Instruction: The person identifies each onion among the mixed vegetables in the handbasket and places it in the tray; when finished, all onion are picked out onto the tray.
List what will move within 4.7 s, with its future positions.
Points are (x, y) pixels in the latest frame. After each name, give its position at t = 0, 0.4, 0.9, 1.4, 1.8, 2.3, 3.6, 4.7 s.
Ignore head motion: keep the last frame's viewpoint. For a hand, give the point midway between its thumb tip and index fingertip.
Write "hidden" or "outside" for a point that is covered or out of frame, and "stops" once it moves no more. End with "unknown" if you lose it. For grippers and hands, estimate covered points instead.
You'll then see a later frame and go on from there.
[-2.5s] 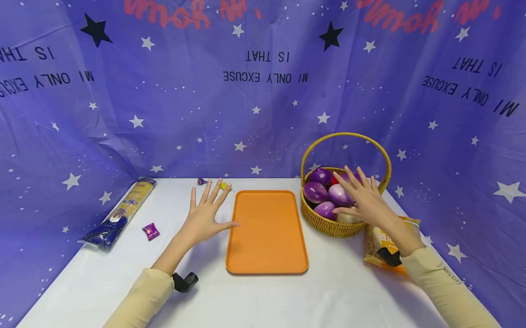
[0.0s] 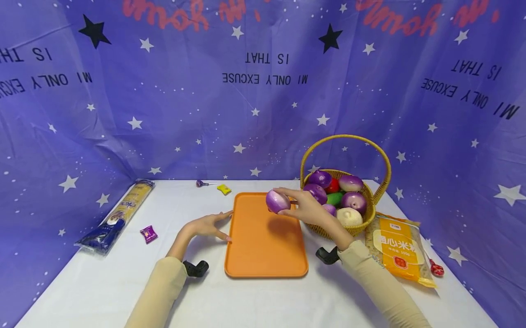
small pale purple onion: (277, 201) (257, 202) (248, 197) (242, 197) (246, 197) stops
right hand: (275, 203) (255, 203) (245, 196) (242, 194) (246, 195) (259, 198) (313, 187) (308, 187)

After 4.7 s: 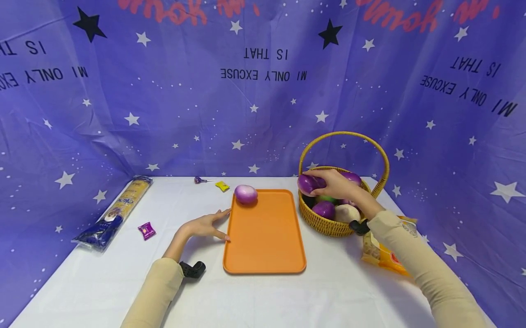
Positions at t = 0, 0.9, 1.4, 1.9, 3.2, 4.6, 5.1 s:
small dark purple onion: (308, 184) (272, 189) (270, 191) stops
large deep purple onion: (318, 178) (318, 178) (318, 178) (318, 178) (319, 182) (319, 179) (300, 186)
right hand: (306, 184) (270, 189) (266, 191) (265, 189) (314, 182) (318, 177) (300, 186)

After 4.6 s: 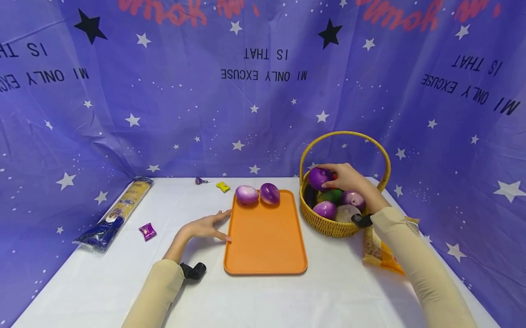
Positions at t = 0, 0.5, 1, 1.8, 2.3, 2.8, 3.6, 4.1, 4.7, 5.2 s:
large deep purple onion: (320, 179) (301, 186) (270, 204) (254, 212) stops
small lilac onion: (325, 210) (325, 210) (325, 210) (325, 210) (325, 210) (325, 210) (325, 210) (324, 210) (320, 204) (306, 192)
right hand: (319, 177) (301, 186) (268, 205) (252, 212) (257, 210) (276, 206) (318, 207) (322, 214) (322, 202) (308, 194)

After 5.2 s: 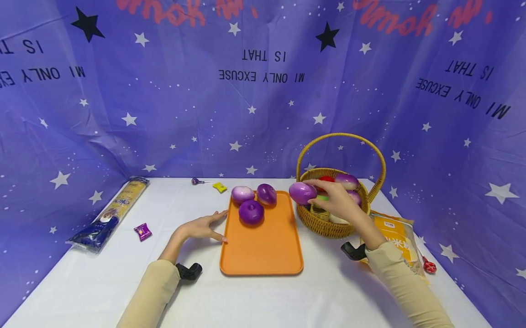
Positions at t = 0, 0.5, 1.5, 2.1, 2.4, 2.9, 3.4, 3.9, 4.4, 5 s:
small lilac onion: (302, 192) (279, 204) (274, 211) stops
white onion: (339, 219) (339, 219) (339, 219) (339, 219) (339, 219) (339, 219) (341, 215) (339, 213) (329, 202) (303, 201)
right hand: (305, 194) (279, 204) (277, 207) (292, 206) (309, 203) (329, 211) (336, 216) (336, 216) (326, 203) (303, 202)

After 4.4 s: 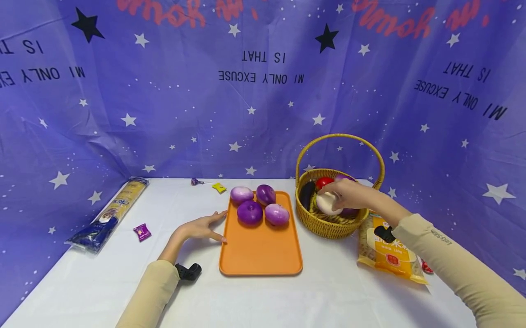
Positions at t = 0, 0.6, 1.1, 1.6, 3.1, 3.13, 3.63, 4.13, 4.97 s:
white onion: (329, 202) (303, 201) (272, 220) (253, 233) (247, 234) stops
right hand: (325, 204) (302, 203) (270, 221) (249, 234) (273, 226) (276, 225) (316, 204) (337, 191) (338, 182)

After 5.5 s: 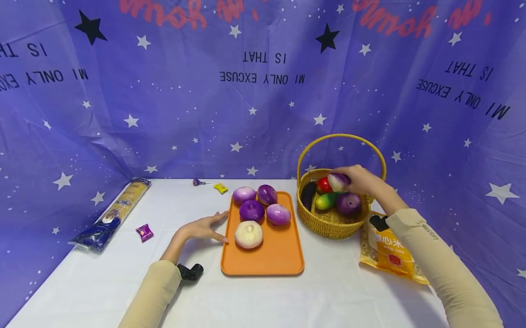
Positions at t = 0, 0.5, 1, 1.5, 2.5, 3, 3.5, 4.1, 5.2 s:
large purple and white onion: (339, 181) (312, 197) (285, 222) (278, 229) (274, 245) stops
large reddish purple onion: (348, 205) (348, 205) (348, 205) (348, 205) (348, 205) (348, 205) (349, 205) (348, 205) (335, 192)
right hand: (335, 181) (310, 199) (284, 223) (275, 231) (302, 220) (335, 204) (343, 202) (344, 201) (335, 191)

